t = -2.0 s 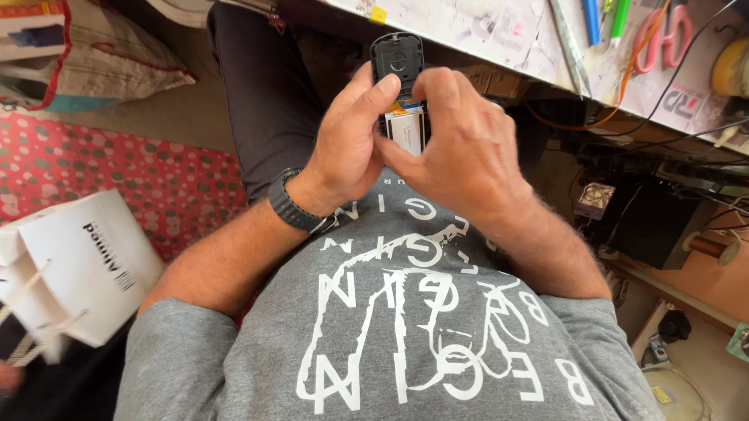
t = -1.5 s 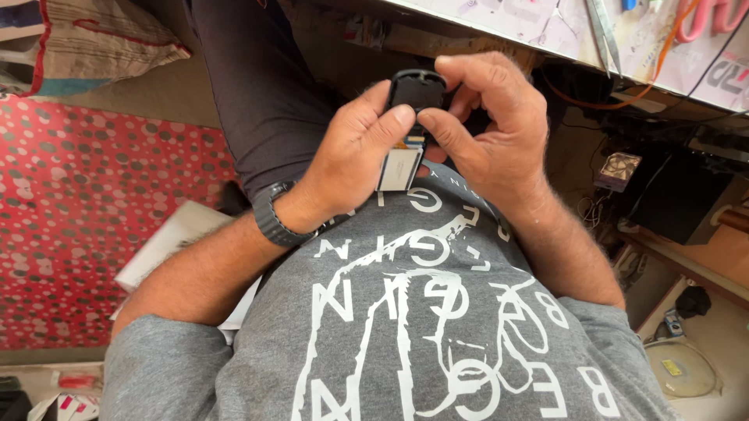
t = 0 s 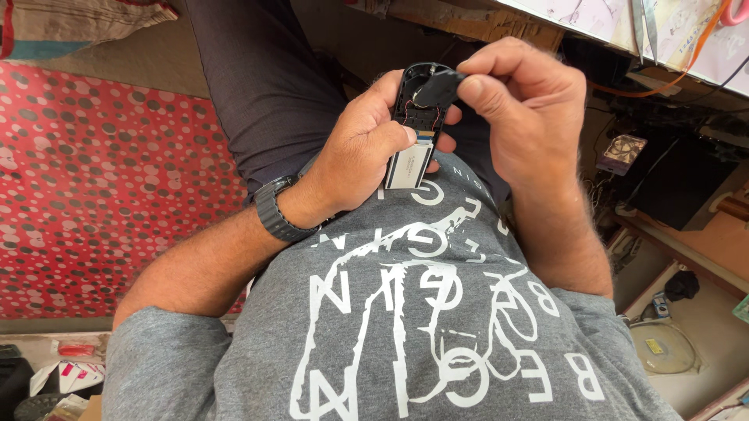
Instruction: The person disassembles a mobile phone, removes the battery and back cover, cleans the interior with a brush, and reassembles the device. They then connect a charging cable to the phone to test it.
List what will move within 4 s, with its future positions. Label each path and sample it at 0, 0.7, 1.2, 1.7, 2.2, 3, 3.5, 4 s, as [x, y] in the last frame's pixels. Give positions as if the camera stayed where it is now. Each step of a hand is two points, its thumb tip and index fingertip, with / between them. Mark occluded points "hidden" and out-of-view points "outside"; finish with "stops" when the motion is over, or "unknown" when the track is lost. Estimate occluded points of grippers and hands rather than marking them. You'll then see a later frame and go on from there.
opened black mobile phone: [417, 125] [407, 134] [409, 127] [414, 129] [410, 130] outside [437, 72] [442, 88]
small black plastic speaker cover: [437, 90] [412, 98] [417, 87] [424, 80] [420, 82] outside [459, 12] [460, 40]
left hand: [407, 134]/[439, 82] [409, 93]/[433, 92] [418, 82]/[441, 84] [425, 88]/[445, 95] [422, 86]/[442, 94] outside [451, 5]/[470, 4] [457, 56]/[471, 35]
right hand: [465, 84]/[468, 77] [432, 89]/[436, 75] [434, 89]/[437, 56] [436, 87]/[433, 54] [433, 88]/[430, 61] unknown

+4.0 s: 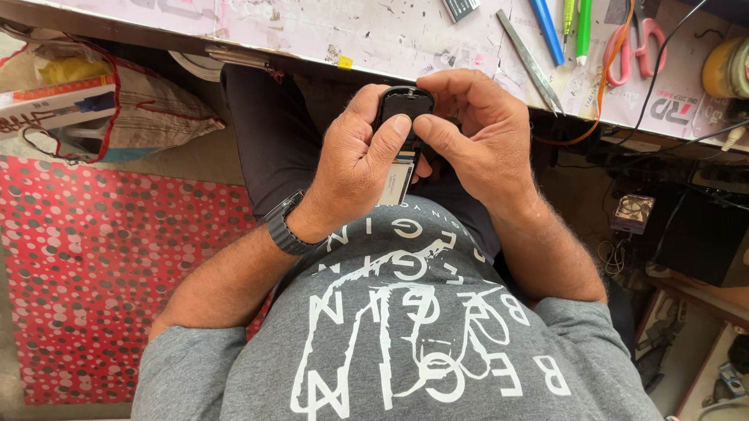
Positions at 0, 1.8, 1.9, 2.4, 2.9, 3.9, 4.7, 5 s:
opened black mobile phone: [400, 143] [370, 33] [373, 30] [376, 26] [373, 29] [370, 30] [354, 135] [348, 183]
small black plastic speaker cover: [406, 110] outside outside outside outside outside [354, 91] [346, 147]
left hand: [403, 120]/[414, 106] outside outside outside outside outside [351, 85]/[366, 87] [347, 143]/[358, 143]

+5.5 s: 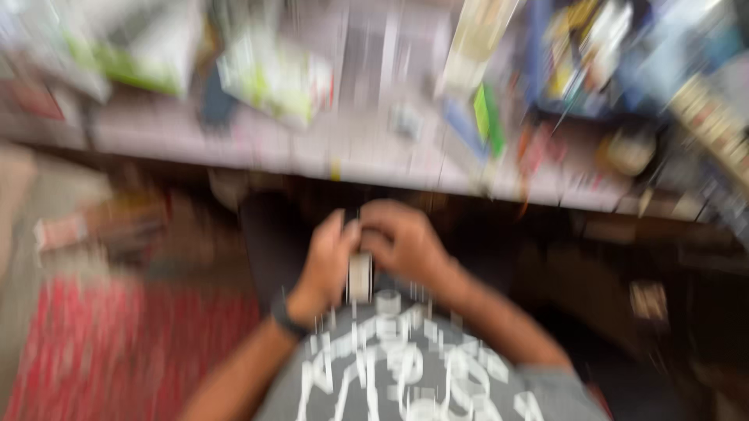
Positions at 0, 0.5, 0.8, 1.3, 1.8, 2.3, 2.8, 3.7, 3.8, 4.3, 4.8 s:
opened black mobile phone: [359, 257] [359, 265] [364, 275] [372, 282] [373, 280] [372, 279] [372, 277] [368, 271] [367, 272] [370, 270] [373, 276]
small black plastic speaker cover: [355, 242] [359, 253] [364, 263] [373, 268] [375, 264] [371, 263] [370, 259] [367, 254] [366, 255] [370, 259] [371, 262]
left hand: [354, 225]/[363, 222] [358, 266]/[365, 243] [362, 276]/[371, 250] [369, 284]/[378, 256] [369, 282]/[378, 254] [369, 281]/[379, 254] [368, 281]/[378, 250] [364, 259]/[372, 249] [364, 260]/[372, 250] [372, 269]/[375, 249] [369, 277]/[376, 252]
right hand: [359, 237]/[359, 218] [367, 255]/[369, 244] [375, 260]/[377, 254] [383, 263]/[384, 256] [383, 259]/[387, 252] [380, 257]/[383, 251] [379, 252]/[382, 248] [377, 261]/[379, 242] [376, 262]/[378, 243] [378, 262]/[385, 256] [379, 258]/[384, 249]

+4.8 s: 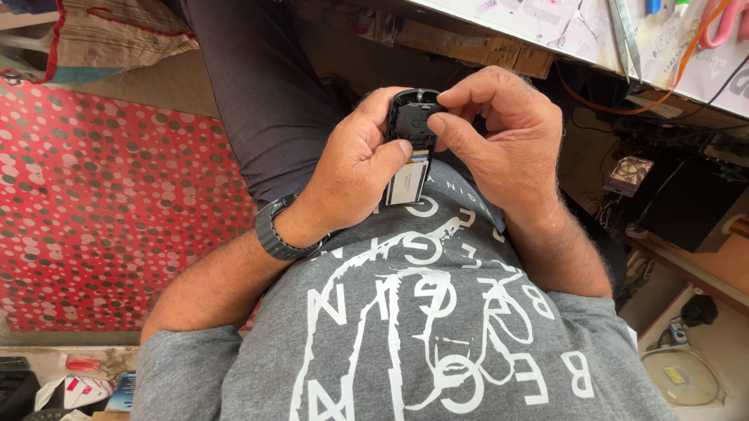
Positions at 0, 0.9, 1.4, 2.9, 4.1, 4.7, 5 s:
opened black mobile phone: [412, 145] [411, 143] [412, 139] [405, 118] [408, 128] stops
small black plastic speaker cover: [415, 122] [414, 125] [416, 127] [408, 131] [421, 101] [412, 102] [412, 102]
left hand: [405, 147]/[427, 103] [406, 149]/[428, 107] [406, 146]/[428, 105] [399, 126]/[413, 90] [397, 136]/[420, 81] [400, 140]/[421, 79] [406, 123]/[420, 81]
right hand: [433, 117]/[446, 101] [433, 121]/[449, 112] [431, 127]/[449, 117] [415, 150]/[431, 141] [439, 94]/[451, 81] [429, 95]/[436, 87] [427, 98]/[437, 89]

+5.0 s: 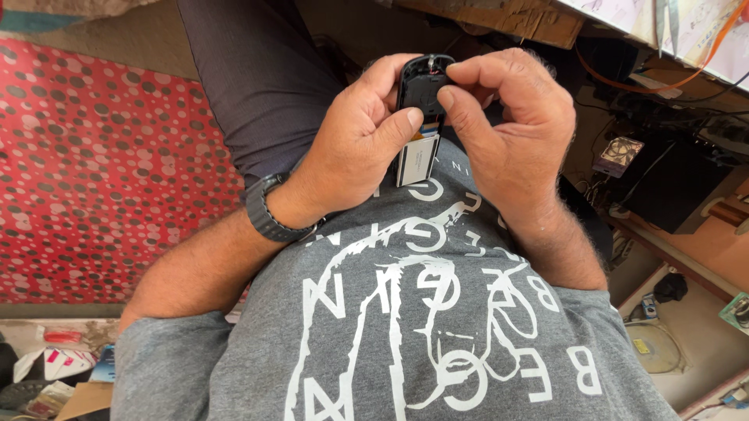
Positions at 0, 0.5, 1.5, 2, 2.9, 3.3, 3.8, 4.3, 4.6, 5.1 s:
left hand: [418, 118]/[437, 71] [422, 118]/[441, 79] [424, 103]/[434, 87] [405, 91]/[436, 84] [427, 100]/[433, 95] [427, 103]/[431, 100] [424, 103]/[428, 99] [419, 101]/[424, 99] [413, 94]/[429, 101] [407, 77]/[414, 91]
right hand: [443, 90]/[456, 81] [443, 91]/[456, 82] [444, 105]/[452, 69] [444, 86]/[454, 58] [442, 109]/[457, 75] [441, 110]/[453, 76] [438, 107]/[448, 74] [435, 100]/[442, 76] [430, 93]/[435, 72] [424, 85]/[427, 61]

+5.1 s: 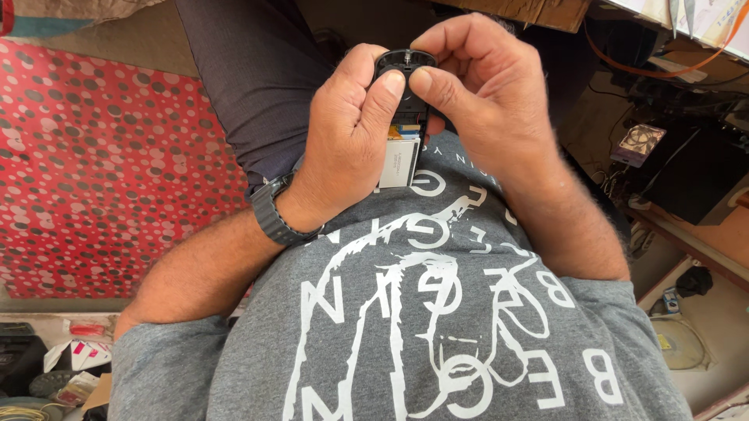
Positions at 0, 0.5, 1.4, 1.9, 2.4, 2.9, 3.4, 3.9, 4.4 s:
opened black mobile phone: [403, 118] [405, 116] [409, 120] [407, 121] [406, 125] [413, 130] [411, 132] [408, 129] [416, 124]
small black plastic speaker cover: [406, 82] [413, 84] [414, 83] [412, 84] [412, 88] [417, 94] [417, 98] [414, 90] [419, 84]
left hand: [397, 75]/[406, 88] [404, 75]/[415, 83] [404, 88]/[389, 102] [401, 88]/[382, 105] [402, 93]/[385, 104] [412, 94]/[389, 107] [410, 84]/[390, 111] [405, 72]/[387, 98] [398, 95]/[403, 93]
right hand: [415, 82]/[418, 57] [418, 98]/[428, 58] [419, 96]/[413, 60] [417, 96]/[411, 63] [423, 91]/[410, 74] [423, 93]/[416, 82] [422, 94]/[419, 88] [428, 86]/[405, 71] [437, 105]/[413, 57]

